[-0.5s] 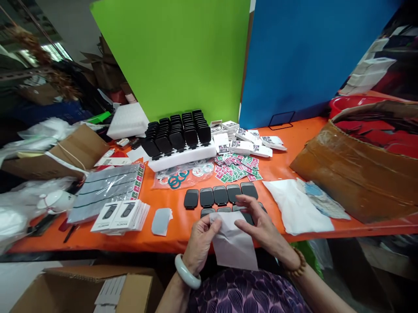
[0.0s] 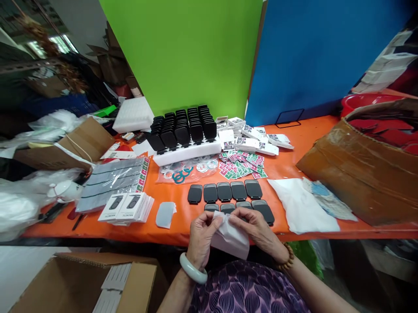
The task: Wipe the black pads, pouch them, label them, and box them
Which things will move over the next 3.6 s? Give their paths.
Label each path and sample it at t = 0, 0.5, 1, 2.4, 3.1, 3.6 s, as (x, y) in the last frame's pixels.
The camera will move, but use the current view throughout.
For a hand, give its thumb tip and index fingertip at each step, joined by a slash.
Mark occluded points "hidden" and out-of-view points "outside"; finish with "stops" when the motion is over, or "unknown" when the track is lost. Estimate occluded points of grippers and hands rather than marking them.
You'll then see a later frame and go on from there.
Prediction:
white translucent pouch: (230, 237) (221, 247) (205, 246) (223, 226) (219, 225) (214, 228)
black pad: (211, 209) (211, 209) (210, 217) (229, 224) (216, 229) (213, 228)
left hand: (223, 218)/(220, 222) (213, 230)/(207, 237) (200, 245)/(203, 247) (220, 230)/(218, 237) (216, 231)/(212, 227) (213, 227)/(212, 224)
right hand: (230, 218)/(232, 225) (229, 228)/(237, 239) (212, 224)/(214, 215) (223, 238)/(221, 212) (218, 202)/(212, 210) (215, 230)/(210, 219)

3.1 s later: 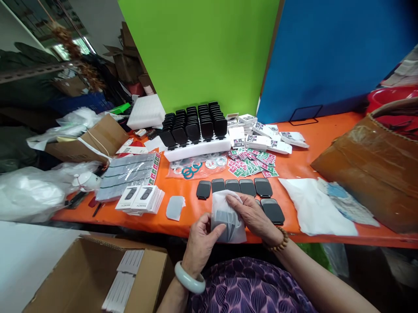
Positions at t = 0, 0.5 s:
right hand: (228, 196)/(221, 204) (225, 223)/(219, 212)

